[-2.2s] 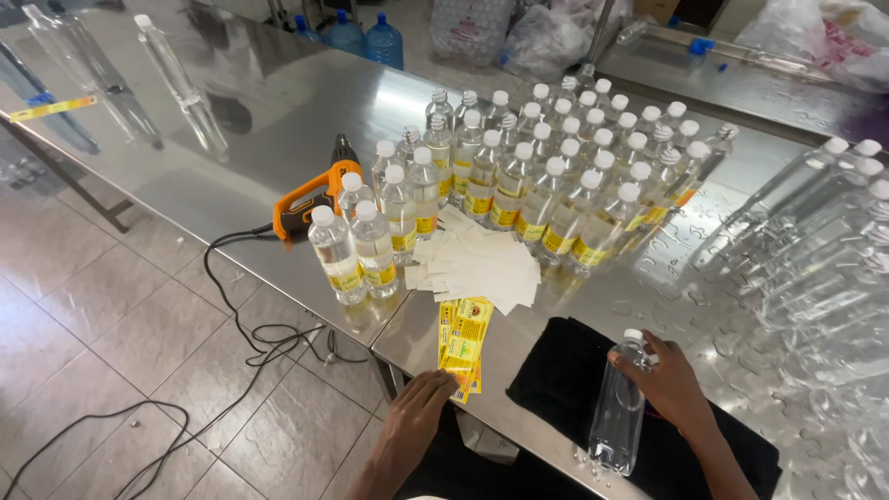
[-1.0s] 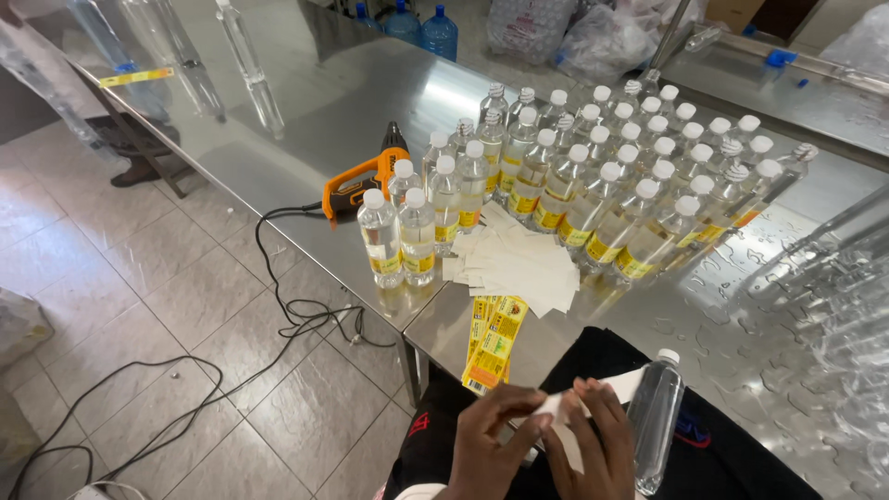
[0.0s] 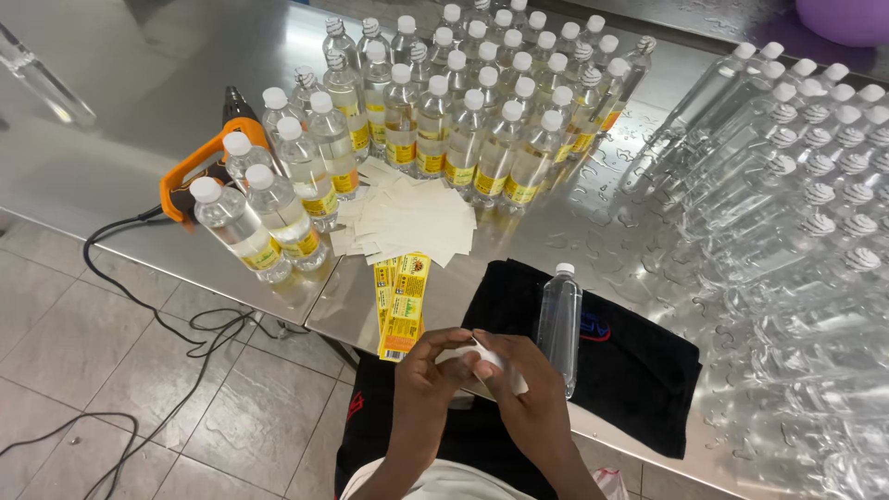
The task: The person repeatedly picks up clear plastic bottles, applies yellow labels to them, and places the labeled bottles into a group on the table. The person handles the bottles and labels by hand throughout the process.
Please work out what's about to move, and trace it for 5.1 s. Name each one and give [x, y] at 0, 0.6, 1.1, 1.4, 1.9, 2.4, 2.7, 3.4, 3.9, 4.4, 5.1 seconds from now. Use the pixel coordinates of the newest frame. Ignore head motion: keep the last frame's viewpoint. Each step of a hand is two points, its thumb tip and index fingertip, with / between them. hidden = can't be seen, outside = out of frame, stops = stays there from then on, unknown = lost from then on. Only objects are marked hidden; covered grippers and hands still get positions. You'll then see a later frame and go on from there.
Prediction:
yellow label: [483, 361] [447, 371] [455, 374] [432, 363] [480, 365] [524, 344] [549, 344] [587, 301] [598, 300] [504, 327] [557, 346]
white label backing strip: hidden hidden hidden [486, 362] [492, 399] [518, 369] [510, 374] [429, 247] [412, 225] stops
left hand: [477, 354]/[467, 334] [438, 362]/[439, 341] [445, 362]/[451, 345] [401, 335]/[389, 312] [480, 353]/[462, 317] [521, 413]/[504, 340] [514, 379]/[530, 345] [377, 225]/[394, 226] [514, 332]/[523, 301] [481, 326]/[486, 318] [528, 340]/[527, 338]
right hand: [481, 364]/[476, 335] [456, 339]/[451, 328] [478, 344]/[492, 327] [482, 372]/[487, 339] [504, 361]/[503, 345] [529, 368]/[535, 365] [514, 382]/[515, 371] [650, 337]/[655, 332] [621, 321]/[609, 305] [548, 399]/[534, 378] [607, 374]/[601, 367]

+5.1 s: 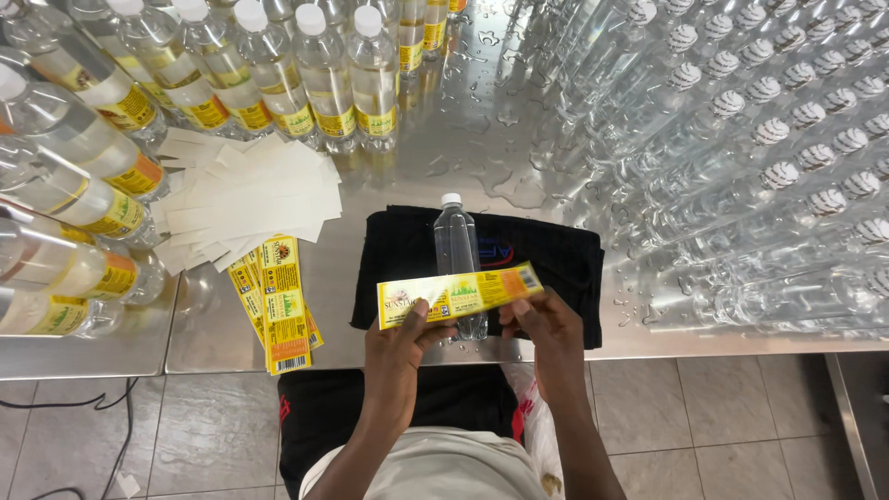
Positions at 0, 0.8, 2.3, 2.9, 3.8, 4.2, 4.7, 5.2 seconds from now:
clear plastic bottle with white cap: [458, 264] [458, 264] [458, 264] [460, 262] [437, 271] [363, 337] [411, 336] [472, 297]
yellow label: [460, 294] [468, 303] [468, 302] [467, 304] [473, 331] [435, 331] [452, 376] [359, 322]
left hand: [424, 304]/[427, 296] [433, 302]/[425, 299] [436, 301]/[435, 304] [454, 305]/[438, 295] [388, 337]/[384, 270] [362, 316]/[317, 278] [448, 329]/[401, 282] [525, 338]/[461, 230]
right hand: [516, 304]/[511, 297] [508, 295]/[504, 297] [500, 292]/[505, 290] [484, 303]/[499, 298] [485, 360]/[549, 267] [442, 372]/[494, 337] [417, 415]/[423, 315] [437, 334]/[462, 262]

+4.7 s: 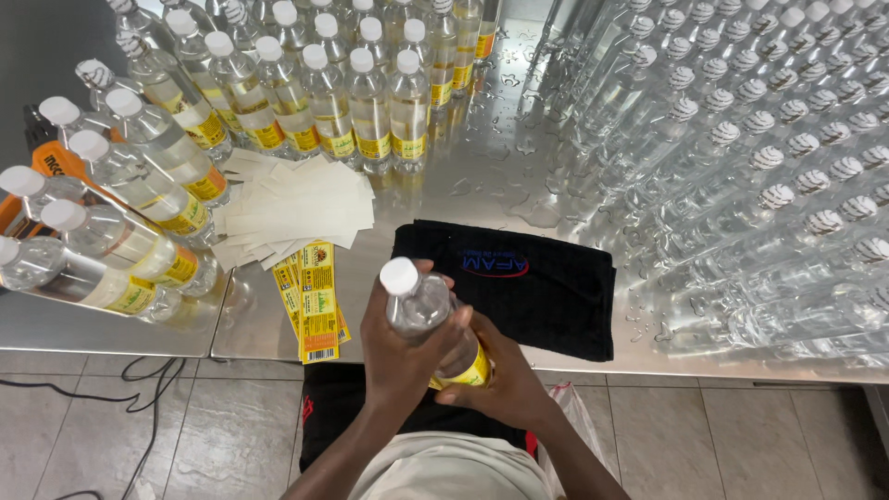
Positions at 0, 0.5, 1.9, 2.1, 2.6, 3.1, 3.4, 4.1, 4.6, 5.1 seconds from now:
clear plastic bottle with white cap: [433, 322] [488, 288] [524, 214] [492, 130] [452, 82] stops
yellow label: [468, 369] [388, 313] [481, 232] [478, 156] [449, 117] stops
clear plastic bottle with white cap: hidden hidden hidden outside outside outside [577, 11] [493, 281] [484, 279] [484, 279]
yellow label: hidden hidden [320, 298] [320, 298] [320, 298] [320, 298] [320, 298] [318, 300] [374, 311] [421, 337]
left hand: [466, 314]/[427, 272] [533, 319]/[480, 225] [400, 312]/[379, 266] [364, 332]/[344, 297] [347, 355]/[317, 326] [323, 365]/[316, 339] [343, 377]/[327, 338] [305, 357]/[310, 352] [338, 328]/[327, 313] [389, 331]/[389, 315]
right hand: [435, 397]/[444, 313] [456, 327]/[480, 265] [500, 244]/[526, 209] [474, 146]/[503, 110] [497, 62]/[499, 48] outside [562, 29]/outside [465, 245]/[489, 206] [383, 331]/[381, 295] [398, 333]/[394, 316]

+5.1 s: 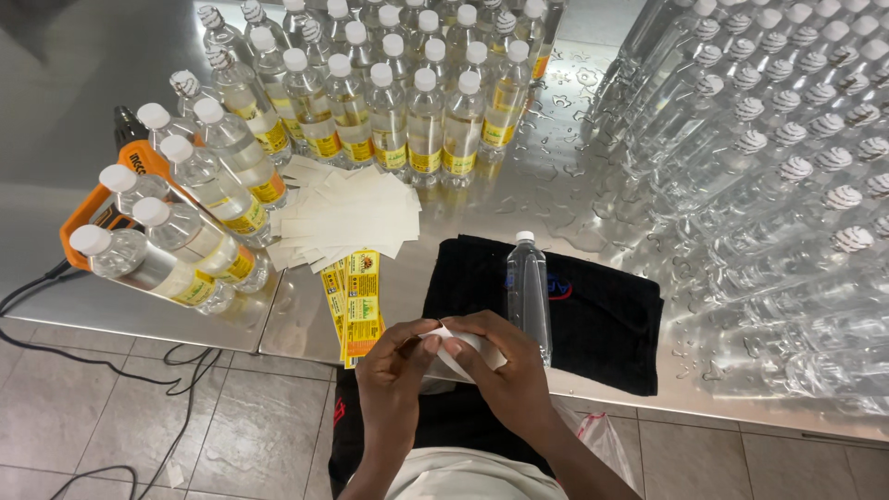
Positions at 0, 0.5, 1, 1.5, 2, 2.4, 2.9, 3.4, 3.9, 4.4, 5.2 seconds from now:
yellow label: [465, 350] [474, 360] [408, 333] [457, 352] [476, 341] [488, 331] [558, 268] [470, 315] [521, 325] [526, 325] [530, 327]
white label backing strip: hidden hidden [462, 360] [458, 400] [453, 368] [468, 352] [376, 220] [360, 214] stops
left hand: [435, 341]/[436, 325] [451, 355]/[452, 345] [385, 325]/[369, 305] [443, 343]/[422, 312] [470, 381]/[465, 336] [463, 345]/[488, 330] [320, 206]/[334, 198] [432, 303]/[482, 304] [490, 325]/[485, 319] [490, 316]/[487, 321] [503, 314]/[494, 309]
right hand: [446, 345]/[442, 326] [460, 345]/[450, 340] [506, 366]/[491, 360] [488, 337]/[481, 344] [472, 364]/[464, 361] [481, 355]/[471, 353] [630, 297]/[631, 296] [524, 354]/[495, 354] [635, 355]/[592, 338] [591, 330]/[591, 340] [594, 328]/[596, 337]

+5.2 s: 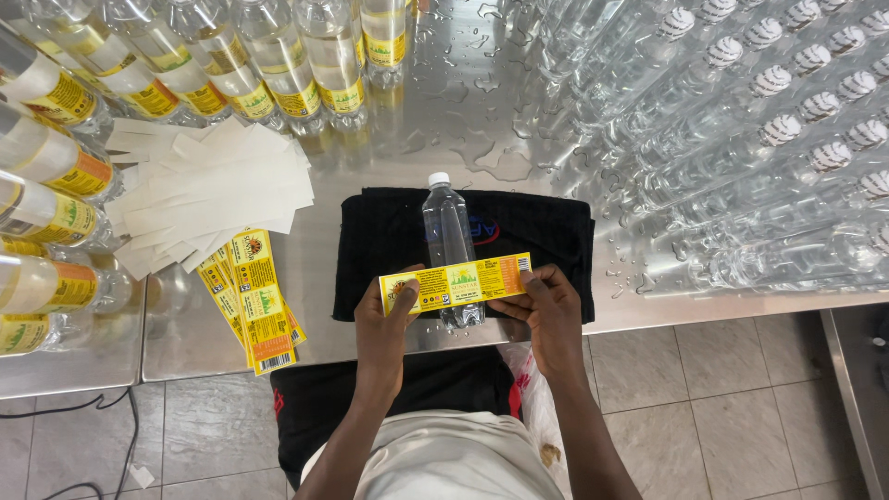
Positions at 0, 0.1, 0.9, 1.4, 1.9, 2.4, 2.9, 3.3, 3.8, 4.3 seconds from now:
clear plastic bottle with white cap: [451, 249] [451, 249] [451, 249] [451, 249] [442, 242] [396, 266] [350, 303] [408, 295] [431, 336] [411, 88]
yellow label: [457, 283] [457, 284] [458, 283] [458, 282] [450, 291] [440, 339] [424, 298] [411, 349] [390, 334] [399, 128]
left hand: [422, 280]/[415, 272] [422, 282]/[415, 274] [423, 284]/[414, 283] [455, 292]/[423, 286] [445, 307]/[421, 287] [348, 359]/[302, 253] [396, 307]/[309, 263] [421, 340]/[344, 263] [439, 323]/[383, 285] [340, 263]/[303, 222]
right hand: [524, 272]/[528, 280] [525, 272]/[527, 278] [522, 274]/[526, 276] [478, 294]/[520, 270] [469, 316]/[532, 260] [462, 361]/[517, 252] [393, 348]/[429, 298] [405, 345]/[414, 281] [379, 370]/[418, 264] [394, 130]/[425, 93]

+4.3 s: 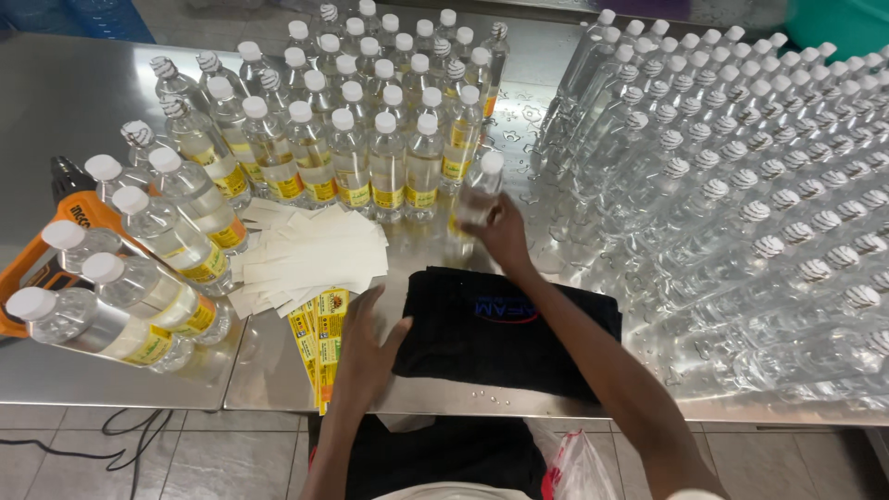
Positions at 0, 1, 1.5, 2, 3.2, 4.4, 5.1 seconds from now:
clear plastic bottle with white cap: [476, 197] [456, 161] stops
yellow label: [463, 225] [451, 189] stops
clear plastic bottle with striped white cap: hidden [564, 190] [541, 311] [502, 332] [525, 323] stops
yellow label: [331, 340] [331, 340] [324, 347] hidden [474, 368] [475, 324] [530, 282]
white label backing strip: hidden hidden hidden hidden hidden [486, 351] [331, 253]
left hand: [410, 320]/[382, 286] [355, 411]/[344, 376] [306, 389]/[317, 382] unknown
right hand: [457, 226]/[483, 203] [567, 177]/[601, 150] [541, 262]/[535, 241] [461, 291]/[480, 262] [479, 346]/[481, 345] [491, 350]/[488, 347] [596, 299]/[597, 287]

